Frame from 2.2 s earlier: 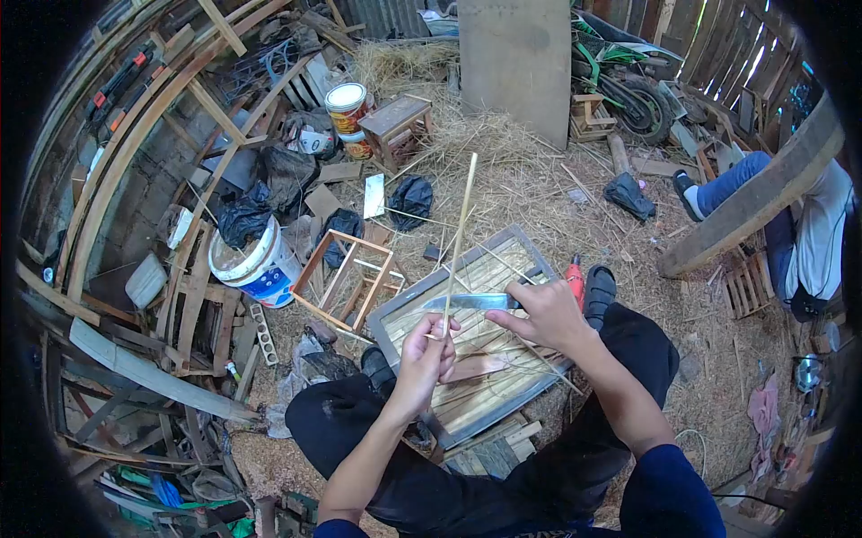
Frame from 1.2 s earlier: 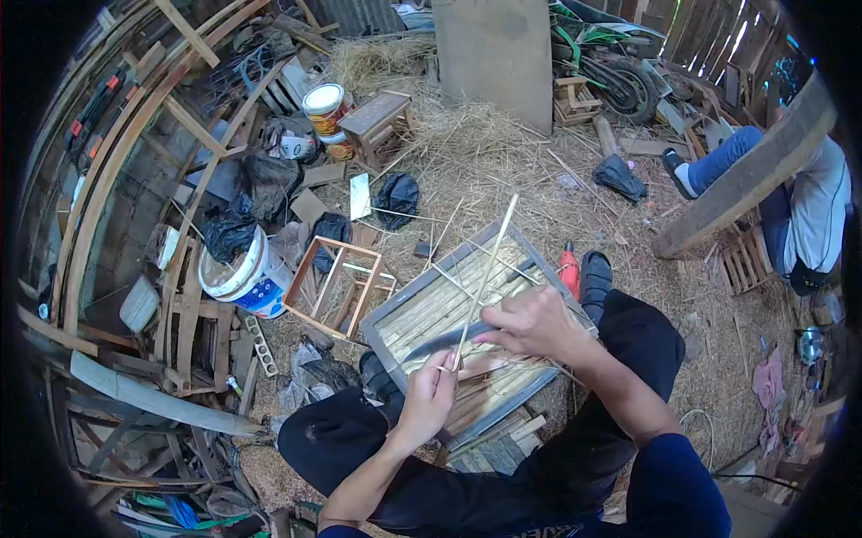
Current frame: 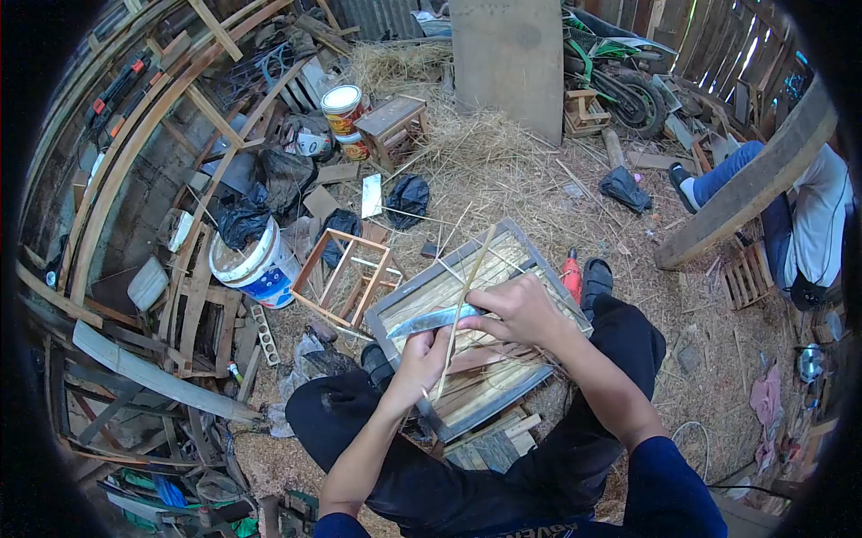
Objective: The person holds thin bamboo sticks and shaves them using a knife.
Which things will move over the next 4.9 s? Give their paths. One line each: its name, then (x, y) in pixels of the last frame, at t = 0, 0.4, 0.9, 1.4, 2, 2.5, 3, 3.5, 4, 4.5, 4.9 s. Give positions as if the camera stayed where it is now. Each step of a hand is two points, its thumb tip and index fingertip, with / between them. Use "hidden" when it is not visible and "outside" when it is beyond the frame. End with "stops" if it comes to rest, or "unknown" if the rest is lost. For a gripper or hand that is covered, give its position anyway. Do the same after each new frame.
knife with black handle: (447, 317) (462, 319) (541, 252) (447, 295) (561, 255) (462, 257) (433, 317) (460, 305) (531, 263) (481, 283) (442, 305)
thin bamboo stick: (455, 320) (466, 322) (422, 339) (451, 327) (533, 267) (472, 228) (482, 227) (488, 230) (494, 271) (441, 292) (453, 265)
left hand: (450, 324)/(461, 324) (459, 335)/(469, 340) (420, 333)/(428, 347) (451, 305)/(460, 321) (473, 352)/(478, 363) (450, 314)/(461, 322) (447, 319)/(453, 323) (447, 328)/(458, 340) (445, 359)/(451, 370) (435, 315)/(446, 317) (441, 308)/(448, 312)
right hand: (464, 326)/(481, 306) (480, 325)/(499, 305) (553, 262)/(564, 255) (455, 310)/(463, 297) (538, 253)/(542, 266) (455, 282)/(458, 284) (443, 327)/(469, 320) (471, 311)/(505, 300) (537, 274)/(562, 271) (486, 295)/(519, 290) (453, 316)/(480, 301)

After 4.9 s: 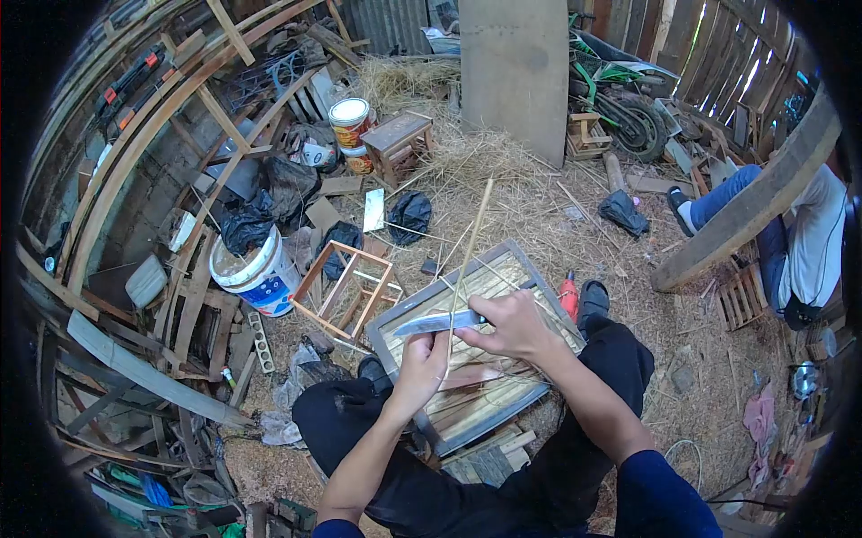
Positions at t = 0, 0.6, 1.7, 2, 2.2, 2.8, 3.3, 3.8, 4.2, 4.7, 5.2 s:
knife with black handle: (447, 321) (468, 326) (443, 312) (465, 310) (466, 305) (437, 327) (503, 309) (507, 310) (485, 290) (450, 302) (448, 331)
thin bamboo stick: (459, 282) (486, 311) (452, 307) (460, 321) (456, 326) (448, 339) (452, 361) (447, 361) (455, 352) (442, 358) (450, 372)
left hand: (446, 324)/(453, 328) (463, 344)/(465, 349) (449, 310)/(455, 313) (459, 321)/(465, 331) (454, 326)/(461, 335) (444, 338)/(450, 350) (447, 360)/(445, 376) (450, 349)/(454, 364) (458, 310)/(470, 321) (449, 315)/(458, 329) (457, 346)/(468, 345)
right hand: (458, 332)/(485, 319) (485, 332)/(511, 315) (461, 324)/(477, 310) (482, 317)/(502, 301) (484, 319)/(500, 299) (464, 335)/(475, 313) (522, 316)/(536, 302) (528, 321)/(541, 309) (502, 305)/(515, 290) (476, 313)/(488, 296) (475, 333)/(487, 312)

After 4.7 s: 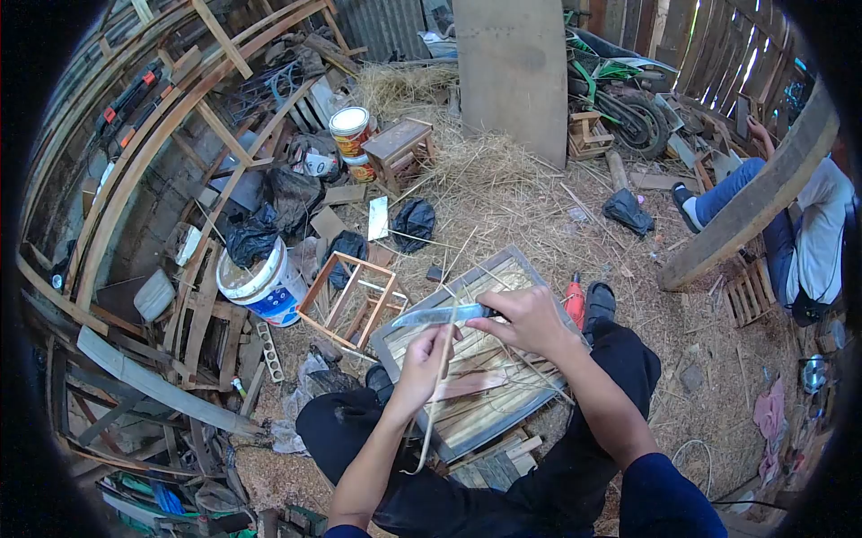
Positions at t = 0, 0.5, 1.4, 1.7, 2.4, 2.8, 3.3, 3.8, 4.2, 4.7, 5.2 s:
knife with black handle: (448, 315) (447, 343) (472, 323) (454, 316) (499, 290) (565, 246) (498, 282) (488, 285) (460, 320) (446, 352) (499, 295)
thin bamboo stick: (442, 370) (451, 383) (410, 392) (449, 390) (504, 313) (531, 279) (509, 266) (491, 260) (491, 256) (504, 249) (492, 280)
left hand: (448, 327)/(457, 341) (456, 357)/(469, 356) (421, 339)/(433, 352) (462, 335)/(472, 346) (483, 347)/(488, 356) (472, 351)/(477, 361) (457, 347)/(469, 358) (462, 353)/(476, 349) (456, 345)/(467, 352) (456, 359)/(462, 359) (439, 381)/(445, 394)
right hand: (474, 325)/(486, 308) (474, 345)/(485, 324) (490, 334)/(498, 314) (459, 337)/(467, 324) (500, 314)/(508, 317) (541, 259)/(545, 272) (482, 307)/(490, 316) (475, 309)/(477, 312) (473, 335)/(485, 329) (468, 354)/(494, 336) (513, 309)/(538, 302)

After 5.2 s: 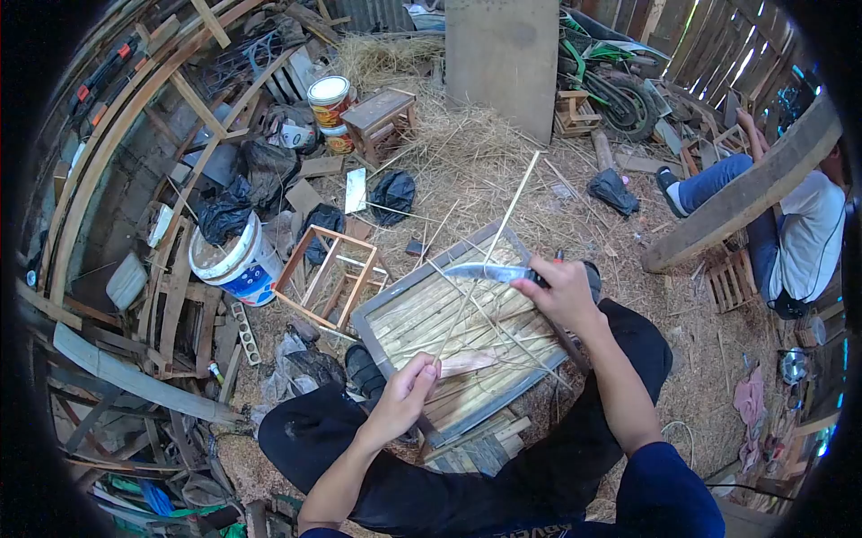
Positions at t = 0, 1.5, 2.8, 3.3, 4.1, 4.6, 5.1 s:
knife with black handle: (496, 272) (451, 329) (446, 317) (453, 326) (443, 351) (473, 322) (527, 271)
thin bamboo stick: (489, 256) (468, 287) (435, 332) (448, 339) (434, 376) (457, 354) (400, 351)
left hand: (432, 365)/(438, 378) (452, 339)/(453, 303) (433, 325)/(428, 284) (450, 343)/(458, 317) (446, 349)/(448, 315) (459, 353)/(471, 336) (399, 340)/(409, 314)
right hand: (511, 287)/(536, 280) (473, 334)/(504, 311) (468, 324)/(496, 307) (476, 330)/(510, 310) (465, 354)/(495, 330) (496, 328)/(530, 306) (537, 284)/(559, 281)

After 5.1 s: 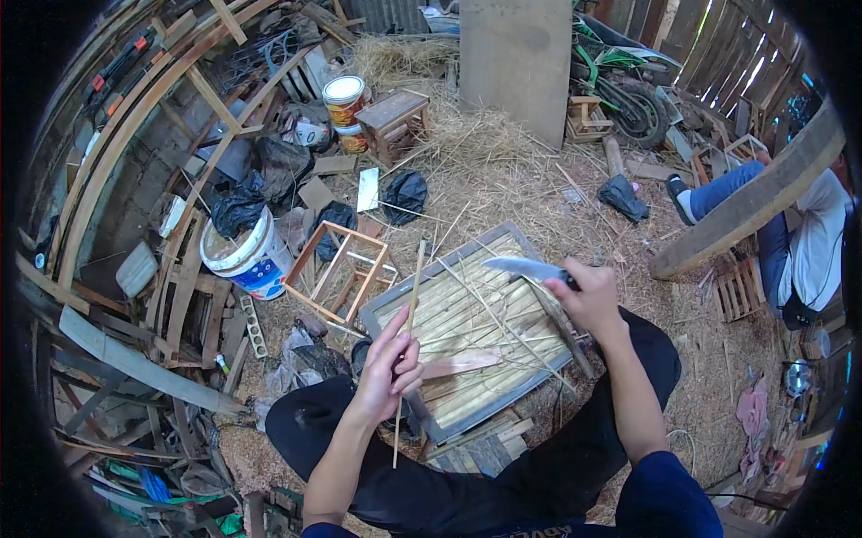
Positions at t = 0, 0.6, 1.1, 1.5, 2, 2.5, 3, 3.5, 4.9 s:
knife with black handle: (533, 269) (537, 236) (486, 289) (497, 265) (423, 318) (546, 201) (430, 335) (440, 354) (472, 303)
thin bamboo stick: (407, 343) (516, 266) (524, 237) (508, 236) (475, 220) (502, 236) (492, 224) (522, 222) (474, 215)
left hand: (406, 332)/(417, 307) (475, 324)/(485, 337) (468, 327)/(480, 338) (450, 329)/(464, 339) (433, 322)/(441, 320) (442, 347)/(452, 350) (441, 338)/(450, 348) (463, 342)/(467, 352) (453, 326)/(460, 325)
right hand: (543, 282)/(565, 280) (521, 240)/(516, 240) (481, 316)/(486, 319) (478, 278)/(484, 287) (440, 330)/(463, 318) (546, 225)/(557, 235) (448, 341)/(469, 325) (465, 354)/(488, 331) (493, 311)/(522, 302)

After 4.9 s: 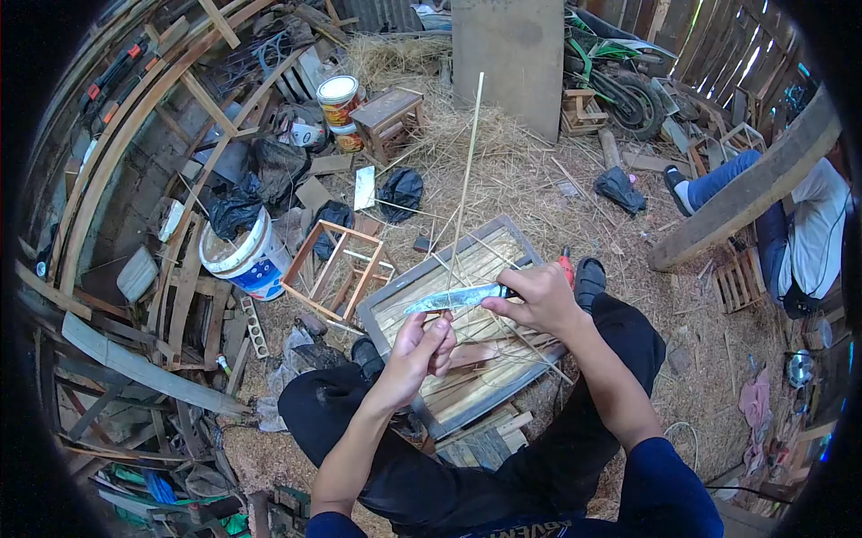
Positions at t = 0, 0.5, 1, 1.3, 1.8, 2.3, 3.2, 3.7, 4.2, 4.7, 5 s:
knife with black handle: (463, 296) (437, 333) (439, 326) (444, 323) (565, 233) (429, 345) (532, 247) (466, 285) (455, 280) (435, 303) (436, 315)
thin bamboo stick: (462, 208) (476, 209) (489, 208) (488, 215) (471, 215) (454, 216) (496, 250) (423, 303) (415, 300) (435, 326) (451, 322)
left hand: (444, 319)/(452, 318) (449, 323)/(452, 318) (453, 327)/(455, 350) (453, 328)/(454, 355) (427, 345)/(434, 365) (443, 318)/(452, 317) (446, 348)/(450, 366) (421, 304)/(433, 302) (413, 296)/(426, 301) (445, 311)/(453, 310) (454, 321)/(460, 317)
right hand: (484, 304)/(514, 294) (460, 335)/(489, 315) (460, 328)/(488, 302) (466, 325)/(501, 301) (569, 243)/(591, 249) (451, 346)/(478, 322) (540, 261)/(572, 253) (483, 295)/(517, 284) (474, 291)/(508, 282) (457, 311)/(486, 294) (463, 322)/(487, 299)

